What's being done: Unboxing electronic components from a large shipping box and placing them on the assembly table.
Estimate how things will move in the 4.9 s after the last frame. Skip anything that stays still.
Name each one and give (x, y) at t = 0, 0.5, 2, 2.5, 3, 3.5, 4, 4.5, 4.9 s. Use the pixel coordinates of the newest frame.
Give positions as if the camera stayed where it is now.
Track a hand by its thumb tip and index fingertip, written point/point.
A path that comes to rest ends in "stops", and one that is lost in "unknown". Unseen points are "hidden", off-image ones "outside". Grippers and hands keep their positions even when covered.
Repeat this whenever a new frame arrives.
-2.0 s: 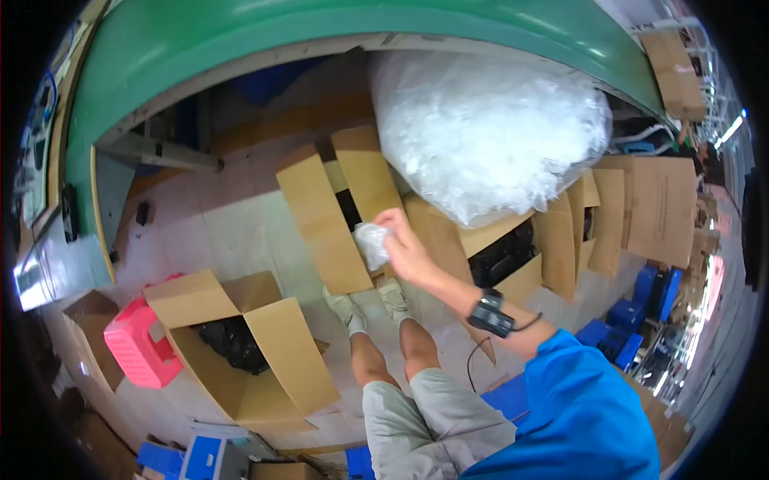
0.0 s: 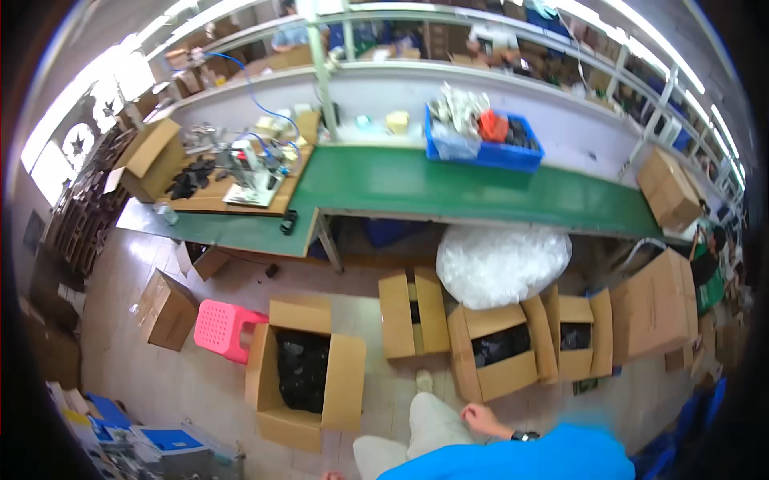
left hand: (336, 476)/(340, 474) outside (141, 393)/(145, 394) (119, 359)/(123, 362) (109, 296)/(112, 302) (118, 219)/(124, 217) (124, 205)/(126, 207) (130, 207)/(134, 207) (129, 210)/(133, 209)
right hand: (465, 409)/(461, 412) outside/(386, 479) (195, 388)/(202, 391) (167, 287)/(173, 290) (171, 298)/(177, 301) (129, 216)/(133, 215) (126, 202)/(127, 202) (137, 211)/(140, 209) (136, 215)/(140, 211)

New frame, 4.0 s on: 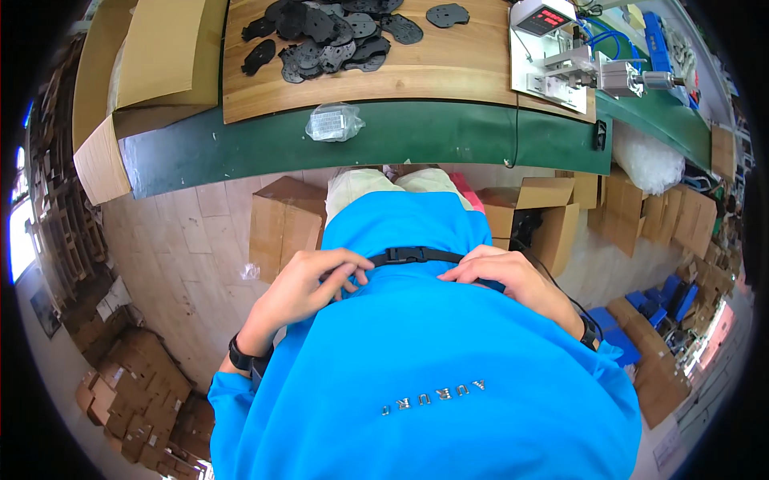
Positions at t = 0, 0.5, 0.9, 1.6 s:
left hand: (352, 268)/(365, 267) (368, 250)/(364, 233) (347, 251)/(348, 231) (337, 255)/(338, 223)
right hand: (468, 294)/(457, 285) (420, 245)/(422, 230) (407, 247)/(405, 228) (405, 259)/(396, 240)

